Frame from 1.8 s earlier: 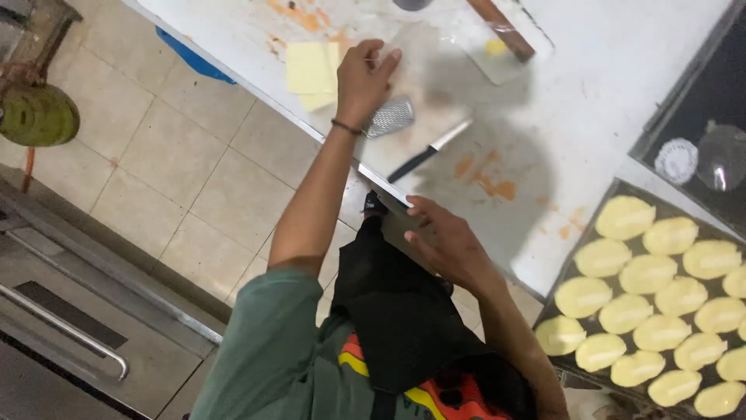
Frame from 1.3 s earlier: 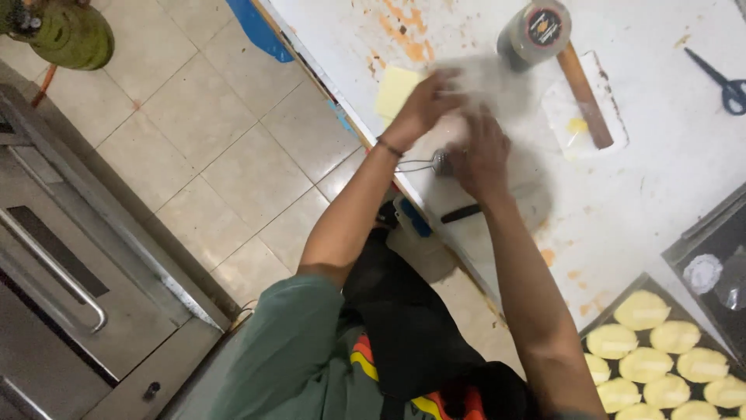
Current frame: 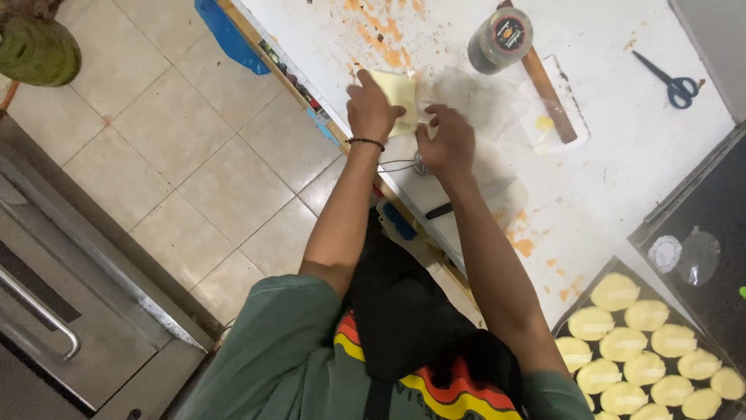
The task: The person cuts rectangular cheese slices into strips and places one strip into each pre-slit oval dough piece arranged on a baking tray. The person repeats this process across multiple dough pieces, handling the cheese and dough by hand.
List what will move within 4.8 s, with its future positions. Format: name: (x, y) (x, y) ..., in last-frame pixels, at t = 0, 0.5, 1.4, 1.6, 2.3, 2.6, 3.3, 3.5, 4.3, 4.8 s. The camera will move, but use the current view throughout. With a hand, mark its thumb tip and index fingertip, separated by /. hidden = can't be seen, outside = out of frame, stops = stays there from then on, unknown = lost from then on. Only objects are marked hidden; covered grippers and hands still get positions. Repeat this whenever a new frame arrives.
pre-cut cheese slice: (395, 98) (393, 103) (565, 254) (607, 340) outside outside outside outside outside outside
clear cheese wrapper: (416, 99) (423, 109) (569, 260) (612, 347) outside outside outside outside outside outside
left hand: (405, 110)/(365, 78) (398, 107)/(391, 88) (546, 247)/(565, 221) (610, 324)/(602, 317) outside outside outside outside outside outside
right hand: (421, 126)/(427, 110) (422, 112)/(423, 102) (621, 324)/(664, 313) (600, 358)/(619, 344) outside outside outside outside outside outside

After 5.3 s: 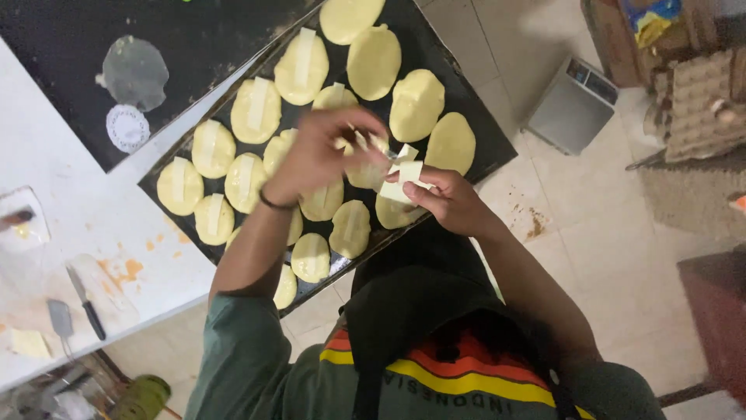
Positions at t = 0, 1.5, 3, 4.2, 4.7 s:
pre-cut cheese slice: (402, 177) (392, 154) (504, 194) (493, 183) (509, 209)
clear cheese wrapper: (394, 187) (375, 164) (463, 206) (452, 198) (471, 207)
cheese strip: (371, 145) (365, 117) hidden (353, 4) (353, 4)
left hand: (385, 158)/(385, 133) (359, 106)/(360, 99) unknown
right hand: (404, 187)/(391, 180) (388, 165)/(383, 125) (499, 215)/(527, 162) (498, 184)/(485, 170) (517, 212)/(500, 191)

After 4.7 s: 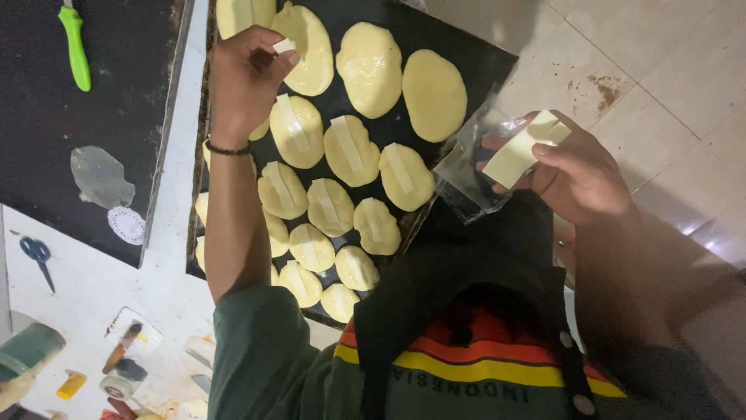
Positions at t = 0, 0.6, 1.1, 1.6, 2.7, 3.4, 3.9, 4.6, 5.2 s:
pre-cut cheese slice: (525, 149) (525, 154) (519, 147) (500, 144) hidden hidden hidden hidden hidden
clear cheese wrapper: (476, 169) (479, 168) (473, 160) (468, 162) (460, 112) (532, 132) (469, 185) (476, 218) (496, 229)
cheese strip: (286, 49) (291, 44) (295, 52) (301, 37) stops
cheese strip: hidden hidden hidden hidden (360, 92) (364, 62) stops
cheese strip: hidden hidden hidden hidden (541, 118) (585, 124) (482, 162) (468, 165) (483, 187)
left hand: (295, 51)/(282, 47) (291, 32)/(281, 24) (295, 43)/(285, 35) outside (361, 97)/(355, 86) (360, 39)/(348, 34) (477, 163)/(479, 109) (446, 151)/(440, 147) (462, 163)/(465, 148)
right hand: (535, 151)/(505, 130) (536, 157)/(518, 137) (529, 150)/(509, 130) (504, 154)/(494, 121) (552, 121)/(526, 92) (578, 153)/(580, 122) (487, 195)/(447, 156) (486, 183)/(467, 186) (486, 201)/(492, 202)

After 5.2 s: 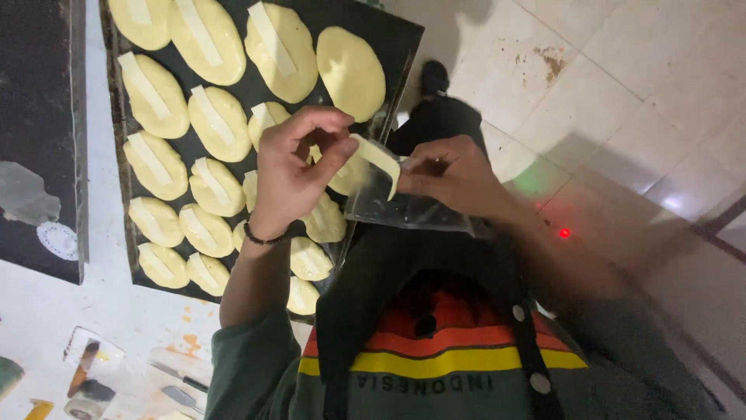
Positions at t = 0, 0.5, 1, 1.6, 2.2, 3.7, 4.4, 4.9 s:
clear cheese wrapper: (408, 201) (465, 175) (503, 148) (510, 145) (515, 142) (388, 182) (169, 361) (99, 371)
cheese strip: (380, 160) (447, 144) (471, 196) (289, 224) (338, 78) (291, 123) hidden hidden
left hand: (355, 138)/(352, 122) (425, 139)/(422, 122) (473, 243)/(459, 210) (308, 215)/(322, 206) (344, 83)/(332, 107) (374, 215)/(307, 180) (156, 419)/(157, 419) outside
right hand: (394, 175)/(402, 175) (452, 159)/(468, 166) (480, 162)/(476, 156) (484, 113)/(483, 106) (526, 125)/(525, 117) (378, 182)/(367, 181) (172, 412)/(158, 413) (122, 414)/(115, 418)

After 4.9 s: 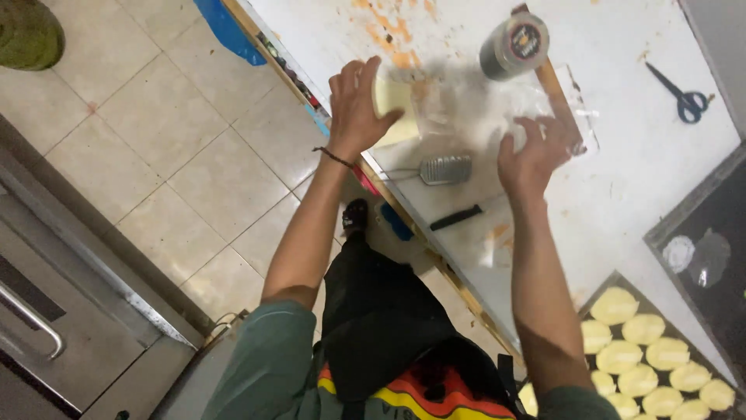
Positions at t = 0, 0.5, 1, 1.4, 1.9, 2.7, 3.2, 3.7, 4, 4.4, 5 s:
black-handled knife: (478, 210) (478, 210) (478, 210) (478, 210) (478, 210) (478, 210) (478, 210) (478, 210) (478, 210) (480, 214) (459, 191)
square cheese slice: (394, 110) (389, 128) (408, 116) (484, 169) (502, 205) (500, 223) (495, 242) (489, 240) (469, 251) (506, 263) (490, 236)
left hand: (404, 110)/(381, 62) (375, 111)/(369, 104) (409, 96)/(407, 91) (490, 207)/(488, 209) (510, 242)/(510, 201) (487, 256)/(484, 250) (451, 230)/(454, 235) (407, 206)/(411, 215) (442, 233)/(441, 214) (460, 236)/(466, 215) (484, 233)/(466, 216)
right hand: (509, 134)/(511, 121) (423, 147)/(426, 140) (437, 108)/(441, 107) (547, 199)/(515, 198) (531, 217)/(508, 202) (535, 238)/(510, 225) (536, 253)/(508, 237) (538, 264)/(519, 245) (511, 270)/(494, 246) (519, 271)/(523, 256) (509, 244)/(511, 231)

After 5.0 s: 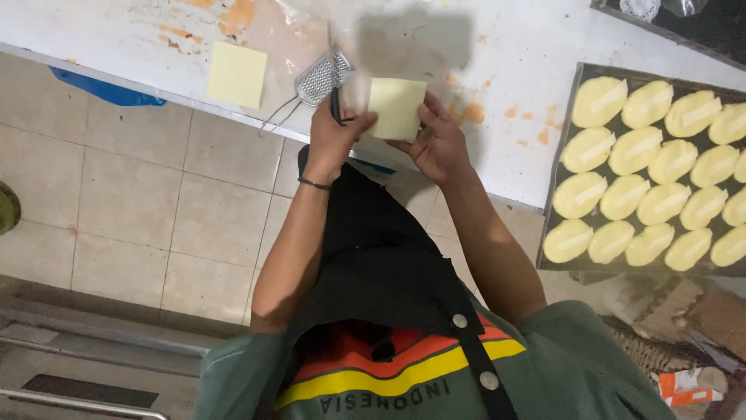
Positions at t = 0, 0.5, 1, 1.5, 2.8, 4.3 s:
black-handled knife: (333, 82) (316, 71) (371, 102) (375, 95) (363, 119) (367, 148)
square cheese slice: (395, 108) (390, 104) (382, 104) (376, 105) stops
left hand: (377, 108)/(354, 103) (337, 108)/(315, 102) (357, 143)/(346, 128) (356, 140)/(354, 119) (351, 157)/(351, 134) (360, 182)/(357, 159)
right hand: (424, 104)/(419, 89) (423, 121)/(434, 96) (377, 121)/(389, 88) (375, 121)/(379, 91) (372, 124)/(374, 92) (388, 120)/(389, 92)

